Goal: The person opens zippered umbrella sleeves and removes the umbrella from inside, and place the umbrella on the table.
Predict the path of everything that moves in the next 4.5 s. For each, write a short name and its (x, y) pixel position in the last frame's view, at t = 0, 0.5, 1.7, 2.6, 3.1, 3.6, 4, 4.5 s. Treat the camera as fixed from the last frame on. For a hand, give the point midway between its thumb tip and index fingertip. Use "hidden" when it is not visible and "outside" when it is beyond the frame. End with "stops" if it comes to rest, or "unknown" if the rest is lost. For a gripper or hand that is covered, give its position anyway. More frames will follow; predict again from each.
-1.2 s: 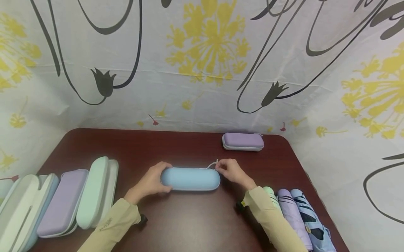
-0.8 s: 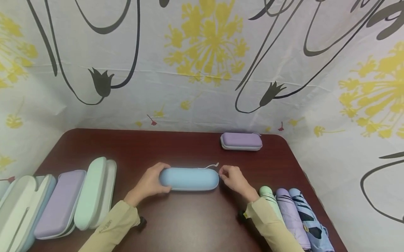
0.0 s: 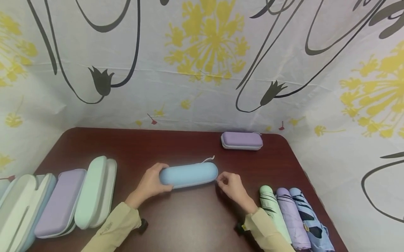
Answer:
left hand: (174, 177) (173, 181) (178, 192) (184, 194) (189, 193) (189, 153) (192, 160) (186, 162)
right hand: (222, 182) (221, 179) (204, 186) (200, 199) (201, 205) (208, 201) (214, 197) (220, 191)

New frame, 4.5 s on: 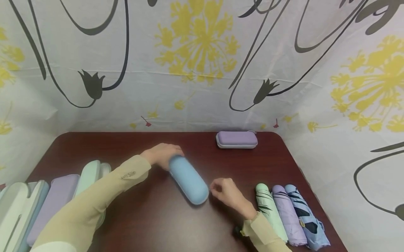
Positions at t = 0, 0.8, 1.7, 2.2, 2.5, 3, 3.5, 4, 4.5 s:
left hand: (181, 163) (178, 164) (175, 165) (174, 168) stops

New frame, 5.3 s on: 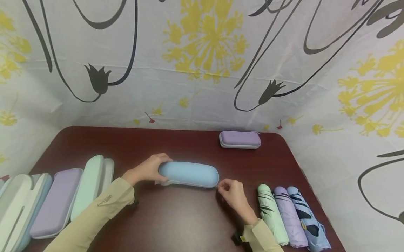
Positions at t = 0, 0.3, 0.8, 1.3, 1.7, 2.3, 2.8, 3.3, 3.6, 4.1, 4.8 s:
light blue zippered umbrella case: (189, 174) (188, 174) (189, 172) (189, 173) (189, 173) (189, 174) (188, 175) (188, 178) (189, 180) (185, 183) (183, 183)
left hand: (175, 171) (175, 171) (175, 171) (176, 171) (175, 171) (176, 172) (175, 172) (172, 165) (178, 158) (190, 154) (189, 166)
right hand: (223, 188) (222, 188) (210, 188) (205, 188) (196, 188) (190, 188) (213, 166) (212, 179) (207, 190) (191, 199) (199, 187)

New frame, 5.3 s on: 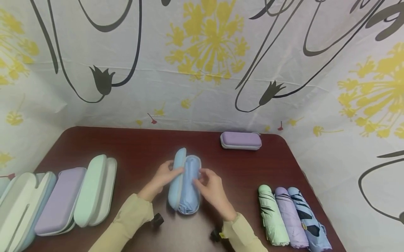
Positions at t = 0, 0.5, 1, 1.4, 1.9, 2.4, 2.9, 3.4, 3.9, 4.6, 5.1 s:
light blue zippered umbrella case: (183, 182) (182, 182) (182, 181) (183, 183) (184, 183) (178, 183) (159, 184) (140, 184) (129, 186) (127, 186) (124, 187)
plain blue folded umbrella: (190, 185) (190, 186) (192, 186) (194, 186) (195, 186) (204, 185) (222, 188) (237, 195) (245, 198) stops
left hand: (182, 166) (182, 167) (183, 166) (184, 168) (184, 169) (174, 169) (156, 168) (140, 167) (133, 173) (131, 173) (126, 171)
right hand: (200, 175) (194, 174) (195, 174) (195, 172) (198, 171) (207, 170) (225, 173) (240, 180) (248, 184) (249, 186) (248, 182)

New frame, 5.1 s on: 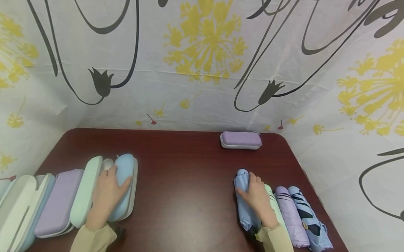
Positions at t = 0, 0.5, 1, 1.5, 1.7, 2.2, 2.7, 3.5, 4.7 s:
purple zippered umbrella case: (241, 140) (241, 140) (241, 140) (241, 140) (241, 140) (241, 140) (240, 140) (224, 143) (193, 145)
left hand: (125, 172) (153, 160) (180, 152) (198, 149) (204, 147) (217, 146) (220, 146) (206, 144) (181, 144)
right hand: (248, 182) (250, 173) (259, 153) (260, 142) (259, 141) (258, 140) (256, 139) (240, 142) (211, 146)

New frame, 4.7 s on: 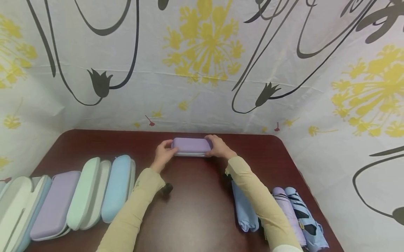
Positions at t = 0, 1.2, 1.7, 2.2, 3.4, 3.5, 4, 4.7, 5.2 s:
purple zippered umbrella case: (191, 146) (187, 172) (184, 187) (184, 191) (184, 191) stops
left hand: (179, 145) (170, 171) (167, 186) (170, 189) (171, 189) (171, 189) (171, 190) (169, 193) (168, 194)
right hand: (209, 147) (206, 172) (205, 186) (212, 187) (208, 182) (208, 182) (208, 181) (216, 186) (215, 188)

